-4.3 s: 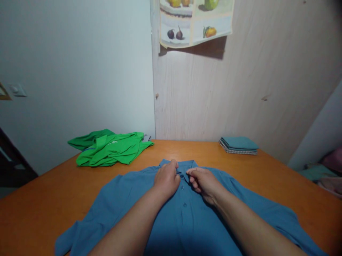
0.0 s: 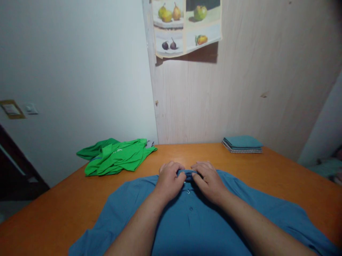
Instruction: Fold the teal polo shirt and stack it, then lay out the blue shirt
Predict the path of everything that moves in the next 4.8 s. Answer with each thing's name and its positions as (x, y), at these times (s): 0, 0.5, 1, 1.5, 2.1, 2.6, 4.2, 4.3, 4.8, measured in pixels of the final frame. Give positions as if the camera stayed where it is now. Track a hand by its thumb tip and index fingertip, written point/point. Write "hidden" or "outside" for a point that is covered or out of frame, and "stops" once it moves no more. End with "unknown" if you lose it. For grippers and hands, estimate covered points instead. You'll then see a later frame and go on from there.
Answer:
left hand: (183, 173)/(185, 173) (178, 175)/(182, 173) (182, 176)/(182, 170) (182, 175)/(181, 168) (180, 173)/(179, 166) (179, 173)/(179, 165) (177, 166)/(178, 170) (175, 164)/(176, 168) (164, 163)/(163, 169)
right hand: (194, 174)/(190, 173) (194, 174)/(191, 173) (194, 174)/(191, 174) (194, 172)/(193, 168) (189, 180)/(182, 175) (188, 182)/(182, 180) (207, 160)/(204, 167) (208, 160)/(205, 166) (206, 167)/(208, 175)

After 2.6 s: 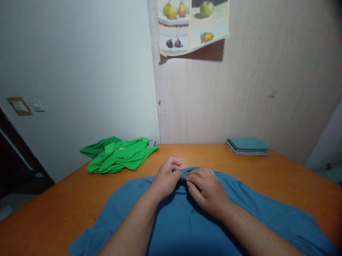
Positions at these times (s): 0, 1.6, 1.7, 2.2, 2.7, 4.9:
left hand: (181, 174)/(181, 166) (178, 166)/(179, 170) (177, 164)/(178, 168) (166, 162)/(165, 169) (171, 176)/(168, 178) (176, 176)/(175, 171)
right hand: (190, 183)/(184, 181) (210, 162)/(207, 168) (211, 161)/(208, 167) (208, 168)/(211, 177) (204, 179)/(205, 181) (225, 165)/(224, 165)

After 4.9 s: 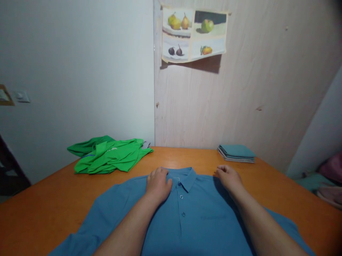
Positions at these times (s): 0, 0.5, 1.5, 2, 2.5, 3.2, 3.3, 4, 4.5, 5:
left hand: (170, 180)/(169, 174) (170, 181)/(171, 175) (172, 181)/(172, 175) (172, 182)/(173, 176) (172, 181)/(171, 176) (173, 182)/(170, 175) (173, 182)/(170, 175) (169, 177)/(166, 174) (175, 184)/(172, 179) (176, 186)/(177, 184)
right hand: (216, 170)/(215, 171) (217, 176)/(217, 179) (202, 177)/(200, 176) (205, 172)/(204, 176) (215, 169)/(214, 165) (181, 189)/(186, 176) (181, 189)/(186, 176) (181, 190)/(185, 177) (188, 181)/(185, 177) (187, 188)/(183, 185)

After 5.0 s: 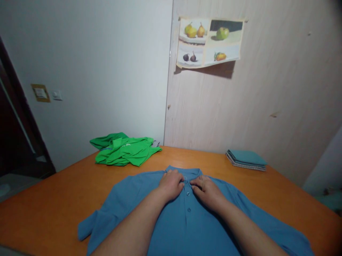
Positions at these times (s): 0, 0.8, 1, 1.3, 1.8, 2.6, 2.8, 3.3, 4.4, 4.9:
blue polo shirt: (188, 223) (189, 227) (188, 226) (188, 225) (189, 221) (187, 221) (187, 221) (184, 220) (187, 224) (188, 215)
left hand: (183, 184)/(184, 183) (184, 179)/(185, 180) (184, 177)/(183, 180) (185, 181)/(186, 182) (187, 188)/(188, 187) (182, 183)/(184, 181) (183, 184)/(185, 181) (172, 191)/(171, 185) (150, 175)/(149, 170) (151, 172)/(152, 172)
right hand: (193, 187)/(189, 184) (194, 186)/(191, 182) (194, 186)/(191, 182) (195, 186)/(191, 182) (195, 182)/(193, 181) (183, 194)/(184, 178) (183, 195)/(184, 179) (182, 194)/(185, 179) (210, 181)/(211, 175) (219, 180)/(216, 180)

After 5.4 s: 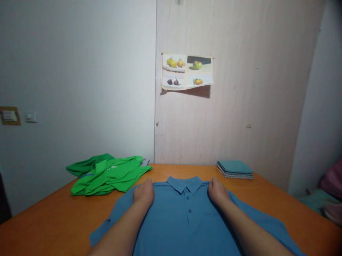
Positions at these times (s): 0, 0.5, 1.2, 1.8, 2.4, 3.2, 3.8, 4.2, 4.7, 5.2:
blue polo shirt: (187, 228) (189, 210) (189, 210) (189, 220) (191, 236) (190, 247) (191, 236) (189, 241) stops
left hand: (148, 187)/(149, 186) (155, 175)/(156, 175) (158, 174)/(159, 174) (174, 204)/(169, 196) (152, 214)/(152, 208) (124, 232)/(123, 228) outside/(153, 234) outside/(152, 238) outside outside
right hand: (212, 183)/(211, 184) (207, 172)/(207, 173) (204, 179)/(202, 178) (200, 207)/(203, 197) (205, 218)/(207, 203) (206, 215)/(208, 203) (205, 215)/(207, 203) (205, 222)/(209, 207) outside/(213, 231) outside/(214, 238)

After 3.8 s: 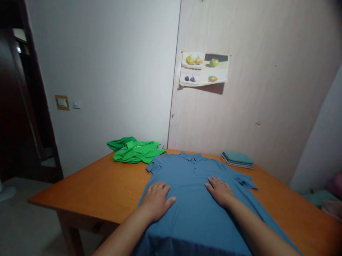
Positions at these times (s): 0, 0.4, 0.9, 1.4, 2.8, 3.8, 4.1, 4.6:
left hand: (174, 197)/(170, 187) (174, 204)/(169, 189) (165, 235)/(162, 205) (181, 227)/(175, 205) (191, 180)/(185, 172) stops
right hand: (206, 184)/(209, 179) (206, 187)/(210, 181) (206, 204)/(211, 193) (206, 210)/(211, 197) (216, 200)/(220, 191) (224, 169)/(224, 172) (228, 169)/(227, 172) (210, 168)/(209, 167)

